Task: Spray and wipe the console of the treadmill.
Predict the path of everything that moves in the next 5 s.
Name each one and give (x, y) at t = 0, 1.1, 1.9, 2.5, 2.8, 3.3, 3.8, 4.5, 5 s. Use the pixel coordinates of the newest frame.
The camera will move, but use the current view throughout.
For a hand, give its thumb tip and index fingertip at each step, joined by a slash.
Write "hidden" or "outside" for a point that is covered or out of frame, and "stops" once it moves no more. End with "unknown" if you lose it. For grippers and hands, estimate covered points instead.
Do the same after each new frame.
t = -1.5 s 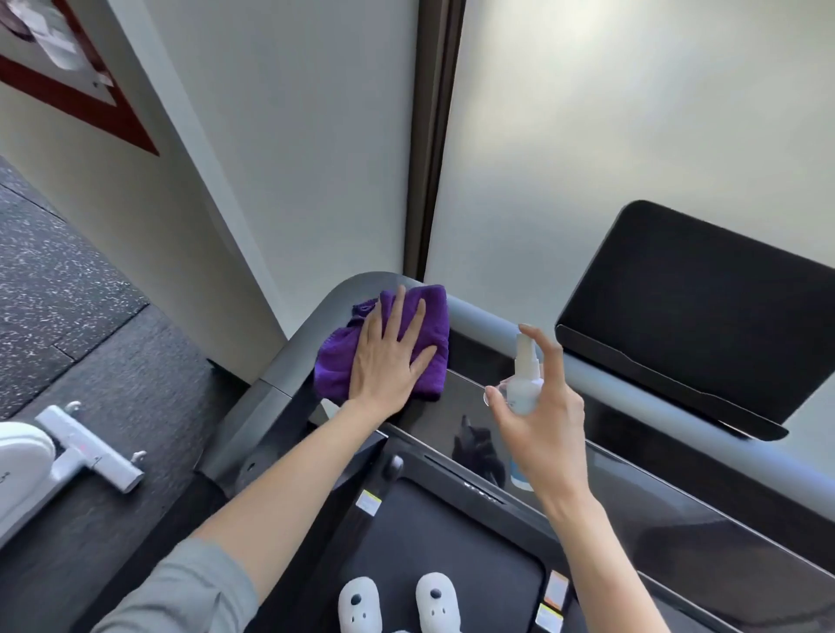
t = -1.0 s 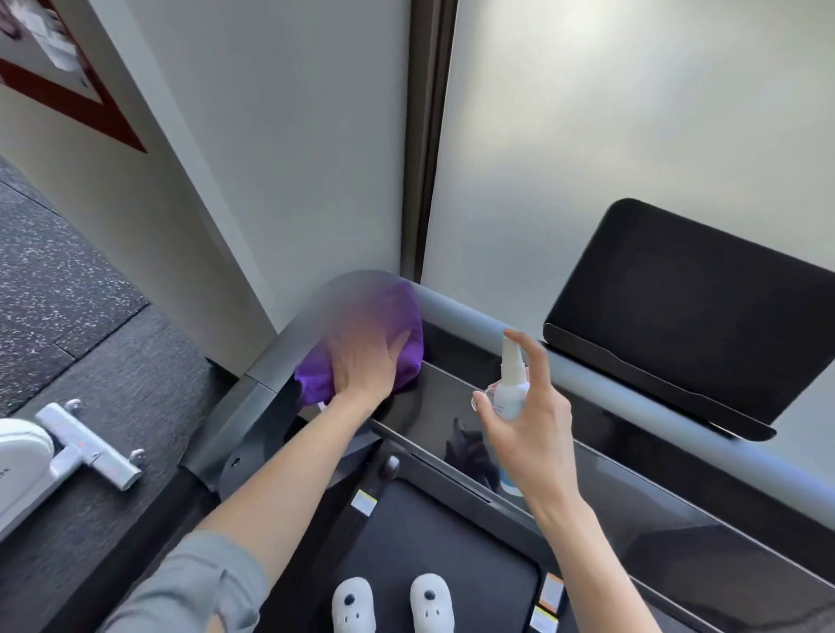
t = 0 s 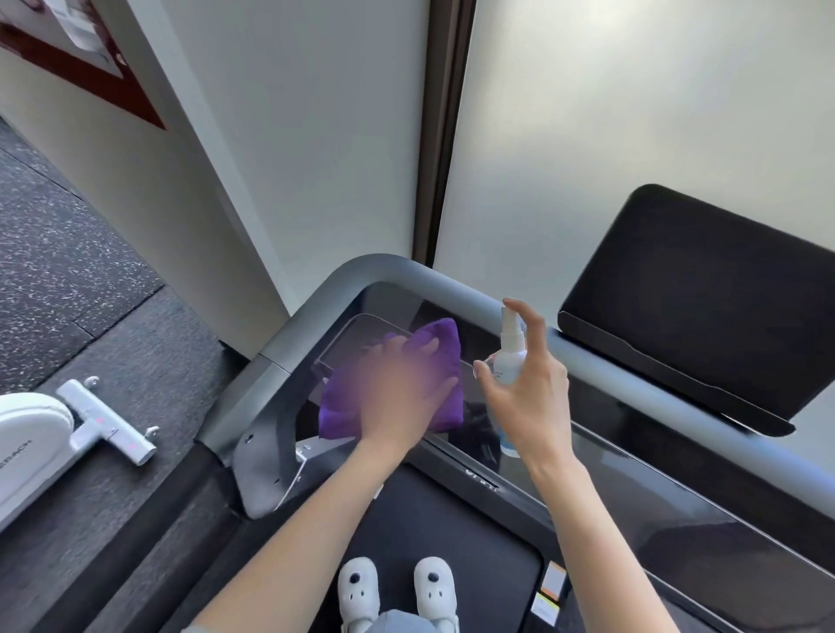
purple cloth: (394, 381) (265, 335) (308, 346) (353, 382) (367, 404) (461, 446) (492, 453) (601, 474) (682, 526)
small spray bottle: (510, 376) (365, 320) (440, 343) (557, 442) (607, 503) (742, 566) outside outside outside
clear plastic bottle cap: (484, 368) hidden (365, 339) stops
left hand: (448, 376)/(426, 344) (267, 299)/(251, 286) (322, 310)/(304, 293) (375, 352)/(359, 326) (393, 375)/(376, 344) (495, 416)/(468, 380) (534, 429)/(505, 384) (656, 457)/(632, 412) (743, 519)/(716, 465)
right hand: (479, 364)/(503, 305) (368, 322)/(358, 274) (432, 340)/(436, 279) (550, 434)/(571, 378) (596, 490)/(634, 430) (727, 536)/(776, 492) (772, 610)/outside outside outside

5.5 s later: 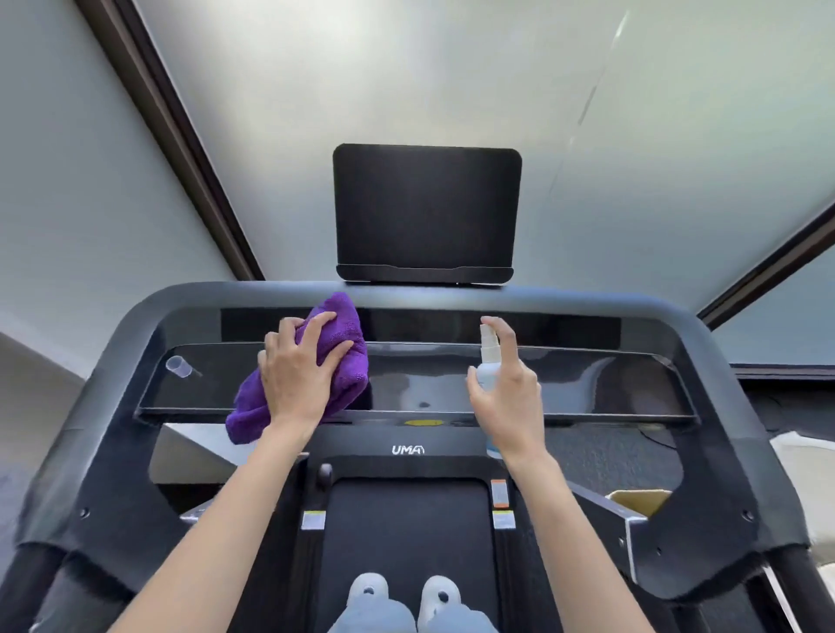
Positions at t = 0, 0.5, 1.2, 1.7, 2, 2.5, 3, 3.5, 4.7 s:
purple cloth: (311, 368) (274, 366) (259, 345) (299, 354) (283, 342) (334, 345) (398, 380) (425, 378) (496, 367)
small spray bottle: (489, 381) (404, 377) (414, 363) (419, 353) (416, 346) (465, 352) (522, 359) (571, 368) (643, 391)
left hand: (344, 342)/(326, 319) (308, 341)/(291, 317) (292, 321)/(265, 296) (325, 335)/(299, 306) (314, 322)/(281, 302) (368, 323)/(340, 304) (437, 361)/(414, 342) (464, 364)/(441, 340) (542, 366)/(531, 337)
right hand: (476, 369)/(482, 318) (390, 368)/(389, 318) (401, 354)/(400, 304) (406, 345)/(405, 295) (402, 338)/(403, 288) (449, 340)/(456, 292) (505, 347)/(519, 300) (553, 353)/(573, 306) (625, 374)/(653, 331)

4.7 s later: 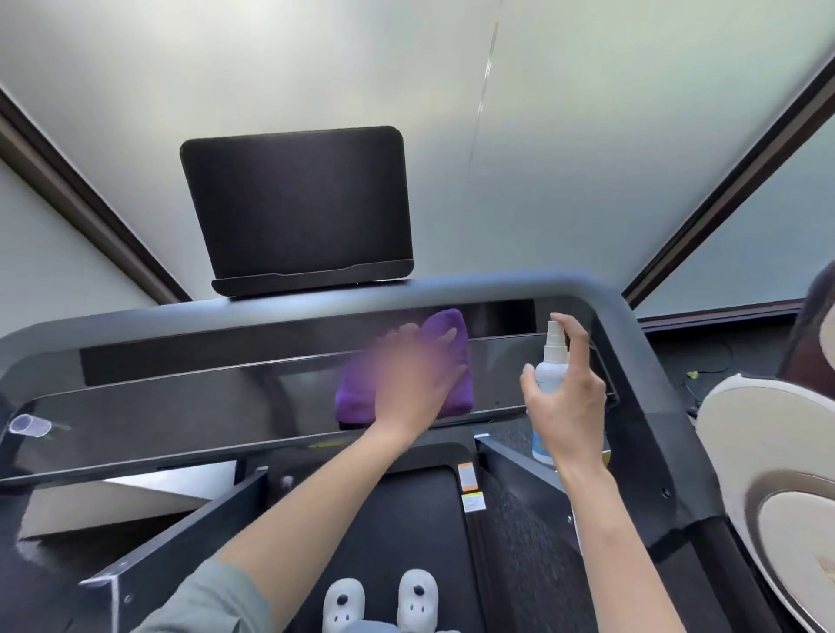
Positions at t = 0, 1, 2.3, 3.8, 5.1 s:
purple cloth: (408, 371) (500, 335) (550, 346) (294, 375) (215, 383)
small spray bottle: (549, 384) (601, 397) (643, 394) (392, 366) (297, 358)
left hand: (456, 363)/(443, 332) (551, 322)/(538, 298) (585, 331)/(577, 315) (314, 348)/(303, 330) (246, 352)/(228, 339)
right hand: (532, 366)/(553, 317) (583, 378)/(612, 336) (628, 377)/(660, 335) (371, 352)/(378, 298) (279, 349)/(273, 289)

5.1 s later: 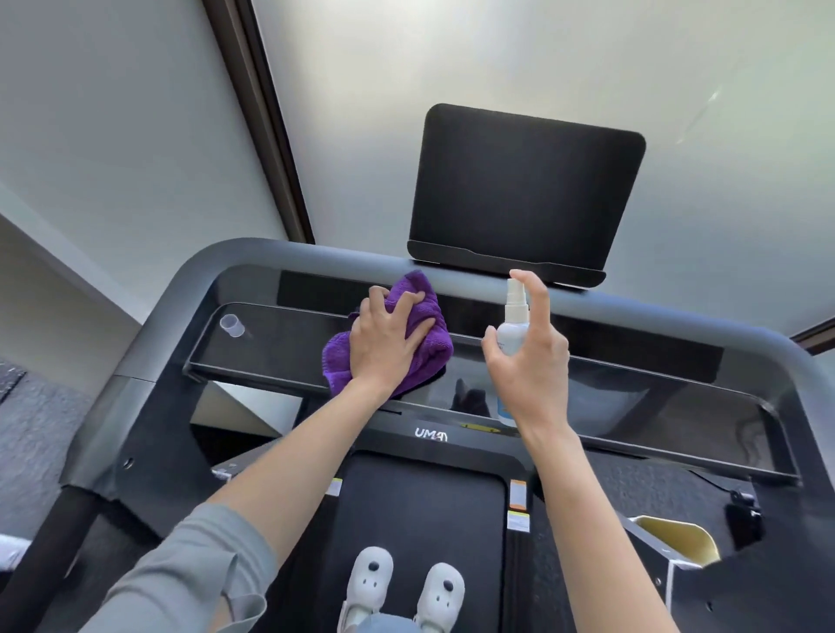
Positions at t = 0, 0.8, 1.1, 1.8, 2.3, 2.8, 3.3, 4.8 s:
purple cloth: (390, 338) (593, 372) (663, 385) (642, 388) (461, 353) (342, 344) (289, 339) (322, 339)
small spray bottle: (513, 343) (736, 421) (814, 476) (751, 439) (572, 364) (477, 350) (456, 338) (468, 350)
left hand: (427, 319)/(410, 301) (641, 362)/(624, 337) (725, 384)/(706, 357) (695, 381)/(688, 362) (490, 334)/(486, 316) (366, 320)/(361, 305) (314, 317)/(316, 300) (360, 319)/(342, 299)
right hand: (493, 329)/(513, 270) (716, 400)/(762, 359) (793, 452)/outside (729, 413)/(779, 374) (553, 344)/(583, 295) (458, 332)/(477, 277) (439, 321)/(453, 265) (448, 333)/(469, 278)

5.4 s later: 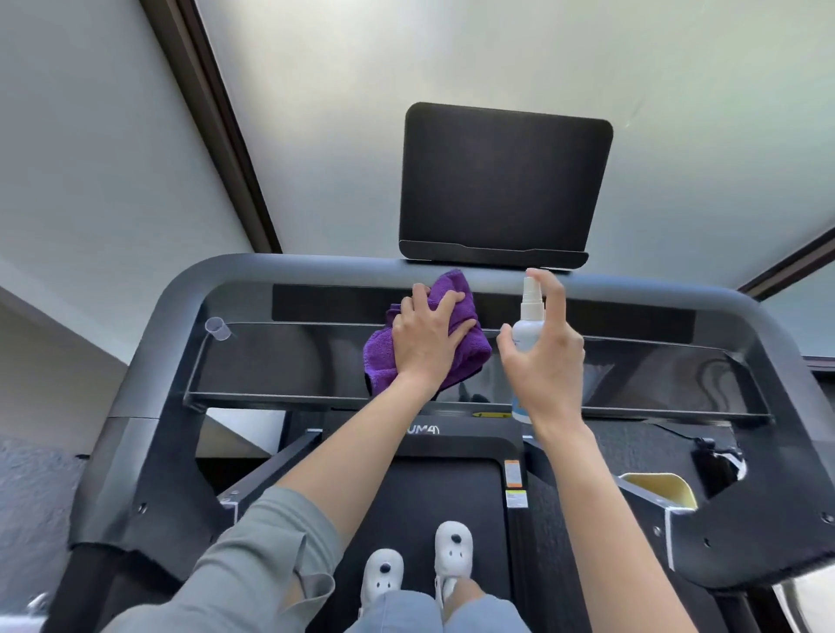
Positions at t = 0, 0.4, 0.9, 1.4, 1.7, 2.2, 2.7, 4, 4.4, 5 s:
purple cloth: (429, 337) (438, 342) (438, 341) (441, 157) (435, 166) (464, 138) (470, 204) (535, 212) (577, 160) (591, 201)
small spray bottle: (527, 342) (600, 261) (602, 228) (595, 241) (599, 231) (614, 238) (601, 237) (667, 251) (691, 264) (709, 271)
left hand: (468, 318)/(450, 296) (471, 336)/(454, 298) (471, 331)/(457, 300) (461, 143)/(444, 111) (452, 164)/(432, 134) (490, 130)/(470, 97) (492, 195)/(473, 169) (549, 217)/(537, 199) (604, 161)/(587, 136) (619, 205)/(605, 179)
right hand: (507, 326)/(531, 272) (577, 247)/(615, 186) (591, 214)/(622, 158) (578, 230)/(608, 172) (582, 219)/(612, 160) (595, 224)/(629, 168) (580, 225)/(616, 168) (645, 237)/(692, 184) (667, 248)/(716, 194) (684, 255)/(735, 205)

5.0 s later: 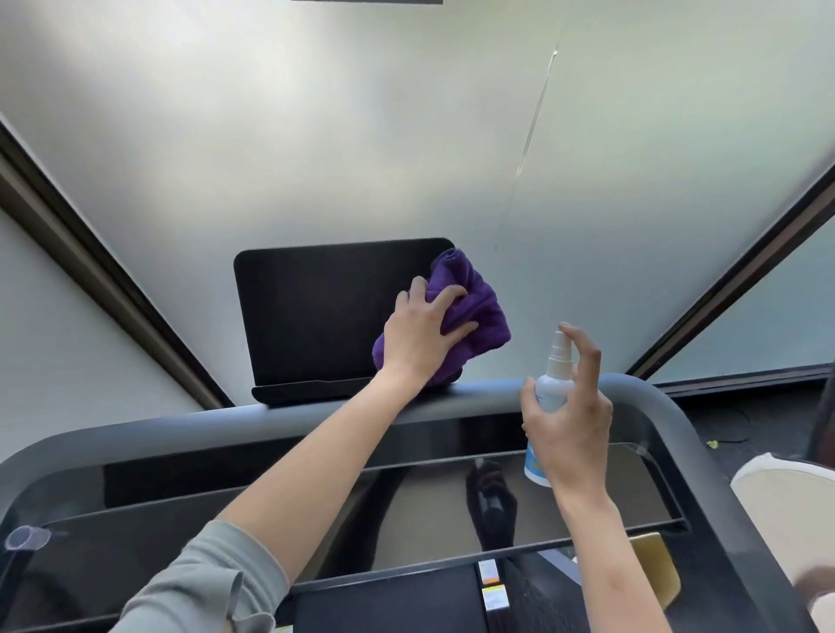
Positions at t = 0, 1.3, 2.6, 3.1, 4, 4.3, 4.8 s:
purple cloth: (446, 318) (427, 384) (310, 397) (286, 454) (287, 490) (391, 470) (503, 476)
small spray bottle: (551, 401) (499, 433) (442, 434) (366, 451) (401, 502) (488, 516) (566, 517)
left hand: (472, 321)/(457, 293) (445, 380)/(432, 365) (332, 394)/(317, 375) (314, 444)/(293, 421) (325, 475)/(291, 456) (425, 466)/(396, 445) (530, 475)/(515, 453)
right hand: (529, 381)/(557, 331) (479, 412)/(504, 364) (423, 417)/(435, 362) (350, 434)/(350, 378) (388, 476)/(399, 420) (467, 489)/(489, 438) (538, 493)/(562, 438)

